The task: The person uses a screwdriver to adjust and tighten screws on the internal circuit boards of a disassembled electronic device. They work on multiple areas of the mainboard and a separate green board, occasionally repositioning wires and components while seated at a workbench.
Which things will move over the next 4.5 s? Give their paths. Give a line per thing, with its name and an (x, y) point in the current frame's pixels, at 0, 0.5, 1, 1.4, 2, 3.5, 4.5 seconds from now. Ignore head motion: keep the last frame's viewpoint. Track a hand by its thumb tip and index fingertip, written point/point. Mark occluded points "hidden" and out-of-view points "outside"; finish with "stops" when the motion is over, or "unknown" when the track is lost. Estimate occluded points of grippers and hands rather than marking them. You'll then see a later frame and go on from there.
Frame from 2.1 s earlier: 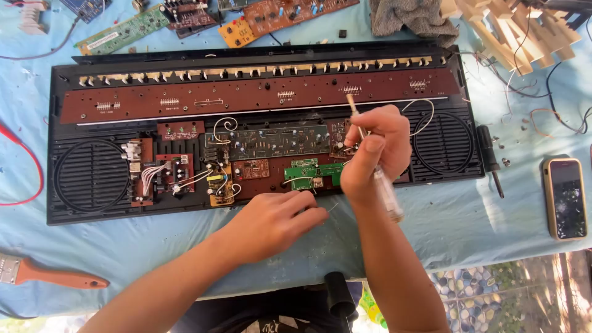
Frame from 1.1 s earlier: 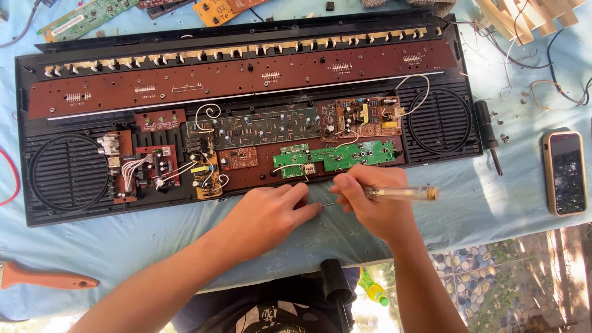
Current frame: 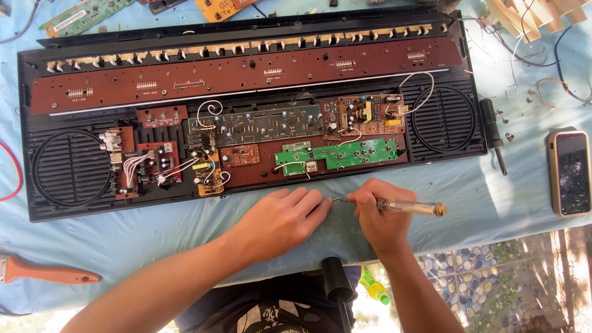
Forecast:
clear-handled tester screwdriver: (393, 204) (380, 204) (370, 203) (379, 202) (366, 210) (367, 206) (390, 211)
left hand: (315, 204)/(315, 210) (315, 204)/(313, 211) (316, 205)/(311, 213) (313, 206)/(312, 212) (317, 218)/(313, 219) (312, 216)/(311, 221) (317, 209)/(314, 213)
right hand: (358, 184)/(355, 209) (342, 181)/(360, 210) (333, 181)/(359, 209) (340, 178)/(360, 211) (332, 188)/(352, 210) (334, 185)/(353, 209) (356, 177)/(353, 203)

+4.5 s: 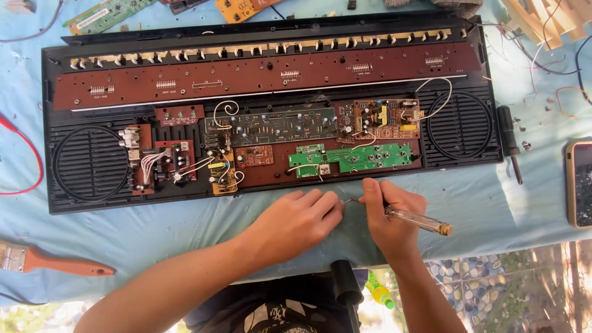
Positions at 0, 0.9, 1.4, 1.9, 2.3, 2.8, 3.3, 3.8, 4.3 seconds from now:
clear-handled tester screwdriver: (403, 216) (392, 221) (389, 225) (387, 226) (396, 216) (384, 232) (393, 220) (394, 219) (382, 203)
right hand: (369, 180)/(365, 205) (358, 182)/(377, 218) (355, 186)/(376, 221) (353, 186)/(374, 221) (361, 182)/(364, 211) (349, 191)/(370, 222) (357, 183)/(374, 216) (357, 184)/(371, 216) (345, 174)/(360, 207)

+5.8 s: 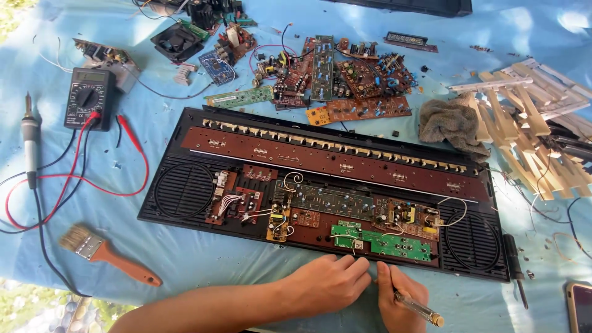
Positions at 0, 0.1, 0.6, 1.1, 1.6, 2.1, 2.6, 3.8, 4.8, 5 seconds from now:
clear-handled tester screwdriver: (409, 302) (408, 301) (409, 302) (417, 297) (403, 282) (405, 301) (398, 308) (395, 314) (392, 309) (388, 307)
short white wire piece: hidden hidden hidden (372, 261) (366, 253) (370, 266) (369, 269) (370, 277) (373, 272) (373, 272)
left hand: (358, 279)/(355, 282) (360, 280)/(356, 282) (362, 311)/(354, 311) (348, 264)/(362, 253) (347, 252)/(356, 244) (369, 266)/(366, 253) (366, 263)/(364, 262) (369, 267)/(357, 271) (369, 265)/(366, 265) (368, 266)/(366, 265)
right hand: (380, 267)/(389, 294) (380, 267)/(387, 292) (381, 266)/(389, 294) (399, 265)/(391, 266) (379, 258)/(378, 249) (382, 272)/(380, 268) (373, 276)/(374, 272) (375, 282)/(375, 277) (376, 281)/(376, 276) (372, 276)/(376, 275)

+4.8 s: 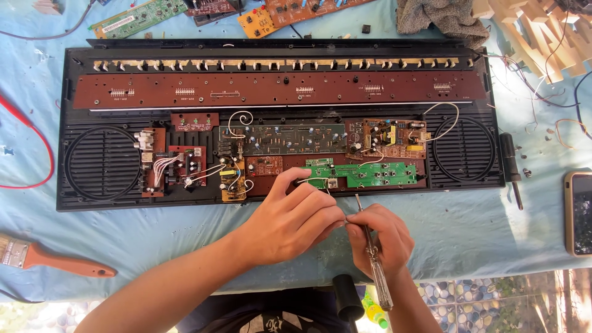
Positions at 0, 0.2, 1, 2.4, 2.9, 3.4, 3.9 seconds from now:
clear-handled tester screwdriver: (373, 254) (368, 253) (377, 252) (399, 146) (333, 186) (338, 180) (346, 176)
left hand: (338, 217)/(336, 216) (337, 218)/(336, 215) (338, 213)/(333, 211) (301, 211)/(300, 201) (278, 193)/(278, 184) (281, 189)/(276, 182) (274, 187)/(273, 182)
right hand: (351, 228)/(353, 219) (347, 222)/(352, 219) (359, 223)/(360, 218) (394, 128)/(372, 101) (300, 188)/(303, 157) (308, 172)/(308, 162) (315, 166)/(316, 156)

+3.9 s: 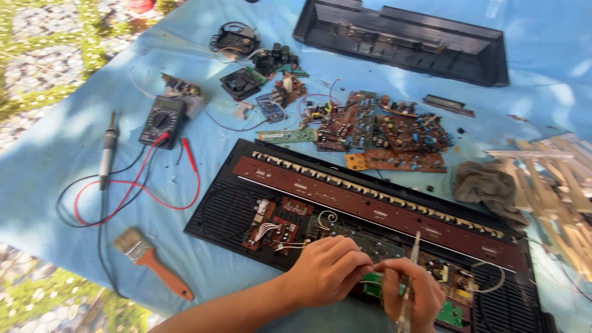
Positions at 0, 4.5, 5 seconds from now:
clear-handled tester screwdriver: (409, 287) (432, 268) (432, 265)
right hand: (385, 269)/(385, 262) (421, 246)/(416, 244) (420, 245)/(419, 242)

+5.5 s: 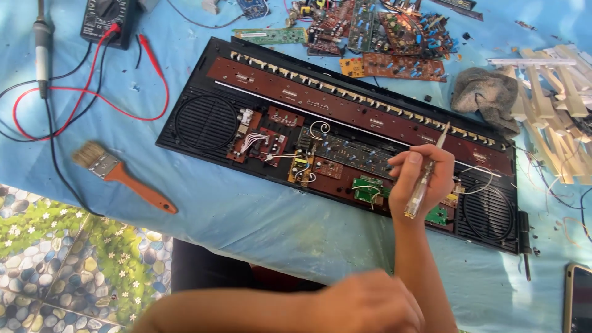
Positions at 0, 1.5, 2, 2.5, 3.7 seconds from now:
clear-handled tester screwdriver: (426, 174) (416, 176) (414, 177) (415, 176) (418, 173)
left hand: (421, 324)/(414, 326) (353, 139)/(354, 144) (352, 139)/(353, 144) (352, 139)/(353, 145) (370, 180)/(374, 193)
right hand: (416, 151)/(413, 151) (423, 177)/(412, 147) (423, 179)/(408, 148) (424, 177)/(408, 148) (421, 175)/(405, 145)

